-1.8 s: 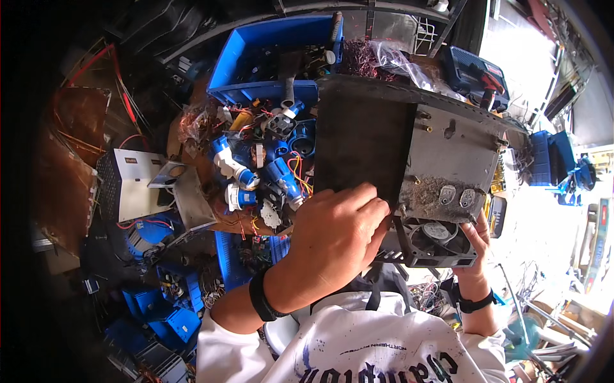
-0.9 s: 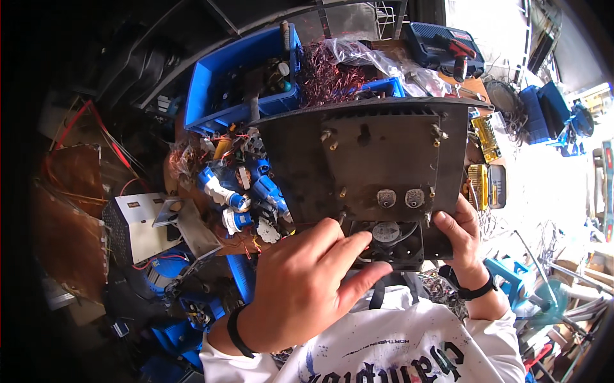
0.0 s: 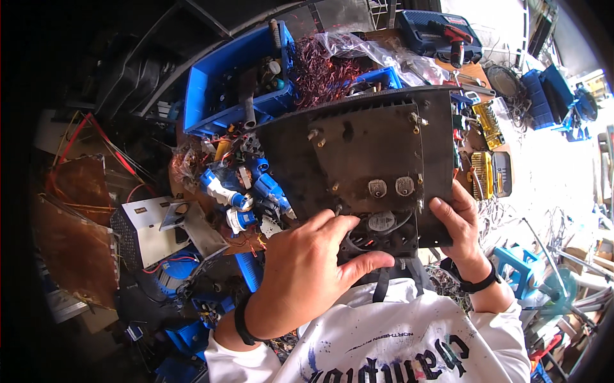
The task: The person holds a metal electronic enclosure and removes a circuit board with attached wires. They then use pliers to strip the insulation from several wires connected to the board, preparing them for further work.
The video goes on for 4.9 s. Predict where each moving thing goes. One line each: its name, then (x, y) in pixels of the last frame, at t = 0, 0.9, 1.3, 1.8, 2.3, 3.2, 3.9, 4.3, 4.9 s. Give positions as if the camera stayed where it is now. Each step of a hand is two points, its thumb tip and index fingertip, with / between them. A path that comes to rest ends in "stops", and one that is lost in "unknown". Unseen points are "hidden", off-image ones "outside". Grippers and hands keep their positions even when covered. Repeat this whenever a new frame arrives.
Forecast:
dark metal enclosure with fan: (363, 170) (366, 137) (363, 127) (356, 138) (345, 153) (357, 154) (342, 167) stops
green circuit board with wires: hidden (300, 206) (286, 209) (258, 206) (252, 210) (223, 214) (229, 217) (242, 220) hidden
left hand: (388, 265)/(354, 223) (282, 227)/(275, 181) (288, 197)/(283, 180) (247, 196)/(252, 193) (242, 190)/(248, 184) (218, 194)/(218, 184) (225, 205)/(228, 195) (240, 203)/(243, 196) (264, 194)/(268, 188)
right hand: (434, 202)/(426, 178) (439, 179)/(427, 159) (430, 173)/(419, 159) (425, 179)/(415, 163) (412, 180)/(401, 158) (419, 181)/(412, 174) (421, 191)/(410, 162) (424, 193)/(413, 167) (403, 193)/(396, 175)

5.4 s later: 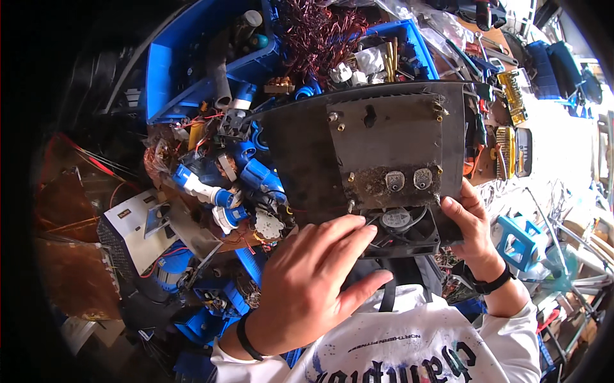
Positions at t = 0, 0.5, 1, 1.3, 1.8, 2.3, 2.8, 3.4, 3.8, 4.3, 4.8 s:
dark metal enclosure with fan: (366, 165) (376, 158) (402, 163) (417, 173) (435, 178) (440, 181) (479, 120) hidden hidden (301, 133) (315, 137)
green circuit board with wires: hidden hidden hidden hidden hidden hidden (356, 180) (334, 164) (218, 233) (178, 224) (207, 211)
left hand: (381, 273)/(369, 232) (405, 276)/(397, 229) (428, 285)/(425, 249) (439, 294)/(432, 256) (386, 270)/(385, 255) (363, 252)/(350, 233) (346, 211)/(285, 142) (308, 173)/(335, 155) (200, 246)/(211, 208) (160, 237)/(169, 222) (188, 210)/(206, 191)
right hand: (446, 200)/(437, 173) (465, 197)/(454, 166) (483, 202)/(474, 170) (491, 206)/(482, 174) (515, 204)/(500, 167) (520, 197)/(504, 160) (541, 167)/(532, 155) (577, 146)/(565, 121) (541, 98)/(525, 78) (407, 107)/(392, 91) (377, 106)/(367, 102)

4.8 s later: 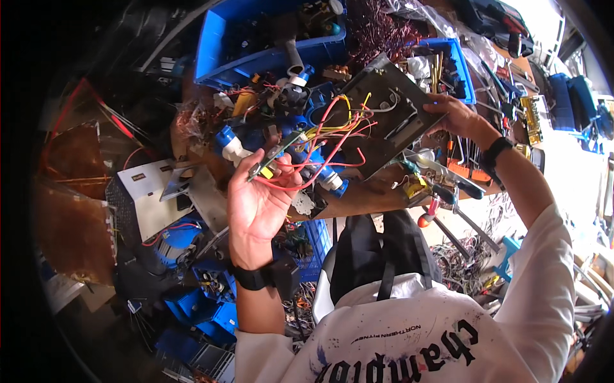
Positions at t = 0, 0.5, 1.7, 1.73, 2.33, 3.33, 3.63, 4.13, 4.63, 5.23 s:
dark metal enclosure with fan: (382, 115) (366, 95) (372, 110) (372, 110) (371, 105) stops
green circuit board with wires: (273, 158) (292, 171) (321, 195) (322, 195) (325, 198) (334, 169) (328, 164) (331, 143) (335, 157) (340, 149)
left hand: (254, 152)/(276, 139) (268, 180)/(282, 158) (321, 201)/(315, 181) (321, 201)/(316, 181) (328, 208)/(322, 186) (308, 166)/(332, 159) (305, 157)/(339, 156) (295, 157)/(339, 160) (346, 171)/(342, 156) (352, 168)/(341, 148)
right hand: (426, 104)/(416, 101) (413, 84)/(402, 82) (413, 90)/(418, 84) (414, 89)/(418, 84) (435, 92)/(438, 87) (372, 175)/(366, 146) (357, 161)/(355, 142) (360, 140)/(360, 134) (365, 141)/(363, 134) (358, 158)/(360, 135)

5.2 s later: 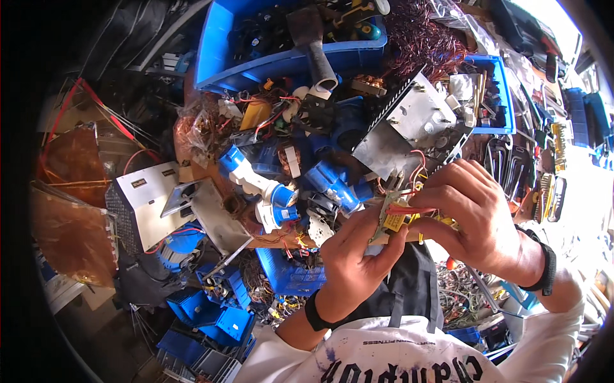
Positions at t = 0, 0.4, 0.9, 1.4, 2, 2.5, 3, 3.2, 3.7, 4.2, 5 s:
green circuit board with wires: (391, 213) (396, 213) (402, 210) (400, 214) (396, 214) (369, 200) (334, 215) (330, 215) (322, 210) (319, 210) (324, 214)
left hand: (400, 230)/(390, 207) (410, 231)/(393, 194) (415, 253)/(392, 167) (408, 250)/(390, 175) (406, 244)/(387, 174) (385, 232)/(365, 174) (350, 236)/(324, 181) (337, 233)/(320, 187) (333, 222)/(310, 181) (326, 224)/(304, 186) (329, 225)/(311, 191)
right hand: (417, 232)/(424, 204) (426, 214)/(417, 199) (429, 210)/(422, 197) (440, 205)/(431, 196) (437, 208)/(435, 190) (450, 168)/(447, 144) (527, 197)/(527, 195) (519, 214)/(519, 215) (510, 232)/(510, 228) (512, 213)/(512, 211) (528, 176)/(531, 176)

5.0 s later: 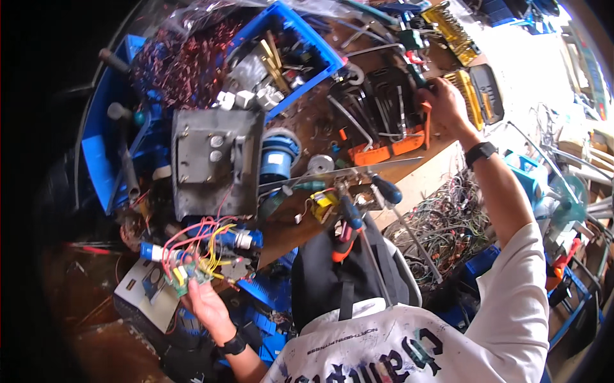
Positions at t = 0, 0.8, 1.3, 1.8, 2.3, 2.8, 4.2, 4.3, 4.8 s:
dark green tool handle grip: (272, 203) (272, 203) (272, 203) (272, 203) (272, 203) (279, 198) (494, 187) (483, 178) (434, 140)
left hand: (189, 282)/(174, 262) (181, 282)/(168, 261) (184, 278)/(167, 253) (183, 276)/(165, 247) (187, 274)/(168, 242) (187, 278)/(168, 248) (192, 268)/(173, 244) (191, 269)/(172, 245) (184, 273)/(169, 254)
right hand: (421, 93)/(428, 88) (435, 146)/(433, 139) (467, 213)/(469, 204) (395, 248)/(394, 238) (317, 259)/(312, 249) (267, 204)/(277, 201) (491, 191)/(490, 189) (481, 185)/(480, 184) (428, 149)/(435, 148)

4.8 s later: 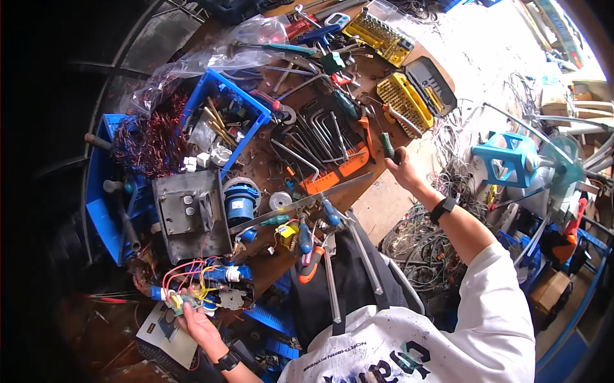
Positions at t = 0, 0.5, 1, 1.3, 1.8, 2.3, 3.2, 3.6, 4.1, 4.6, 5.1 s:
green circuit board with wires: (182, 302) (189, 306) (188, 302) (189, 304) (187, 305) (187, 306) (202, 297) (199, 296) (195, 296) (189, 298) (183, 298)
pliers with one orange handle: (381, 123) (381, 123) (381, 123) (381, 123) (391, 114) (380, 116) (194, 286) (194, 281) (214, 272) (219, 274) (210, 282)
left hand: (184, 305)/(172, 292) (191, 309)/(178, 297) (191, 307)/(176, 296) (194, 308)/(177, 294) (193, 308)/(176, 295) (192, 309)/(176, 297) (208, 304)/(194, 284) (204, 304)/(191, 282) (201, 302)/(189, 281) (194, 305)/(181, 281) (188, 305)/(175, 282)
right hand: (386, 160)/(394, 156) (385, 151)/(395, 143) (392, 162)/(392, 153) (399, 131)/(398, 118) (404, 107)/(406, 104) (387, 115)/(382, 110) (216, 283)/(209, 270) (212, 286)/(212, 278) (234, 283)/(226, 271) (236, 288)/(225, 269) (230, 301)/(217, 278)

